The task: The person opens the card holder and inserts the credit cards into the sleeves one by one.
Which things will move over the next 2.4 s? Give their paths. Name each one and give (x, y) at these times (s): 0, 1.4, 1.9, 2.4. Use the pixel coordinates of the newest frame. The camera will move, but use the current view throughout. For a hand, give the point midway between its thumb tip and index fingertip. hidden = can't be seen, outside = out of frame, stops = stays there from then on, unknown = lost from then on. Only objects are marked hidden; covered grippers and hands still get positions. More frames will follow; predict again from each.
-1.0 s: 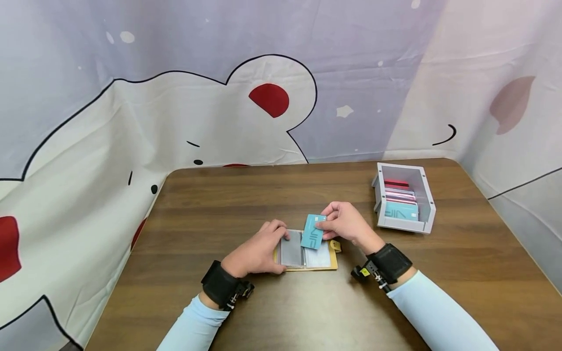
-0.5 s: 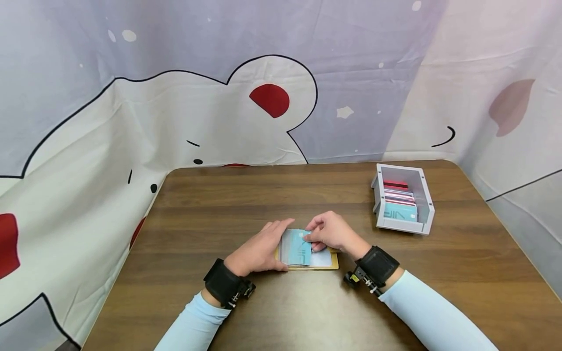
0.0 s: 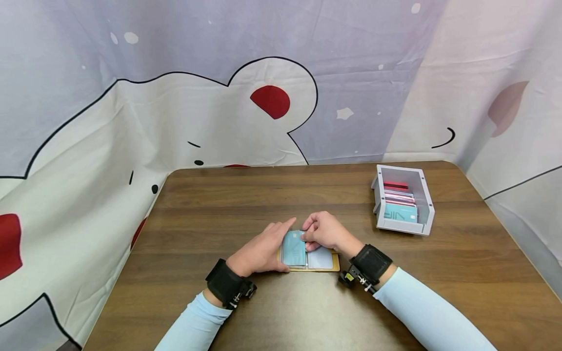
yellow card holder: (310, 253) (318, 250) (323, 251) (323, 253)
left hand: (295, 246) (322, 237) (329, 247) (328, 242)
right hand: (305, 237) (348, 247) (330, 240) (320, 239)

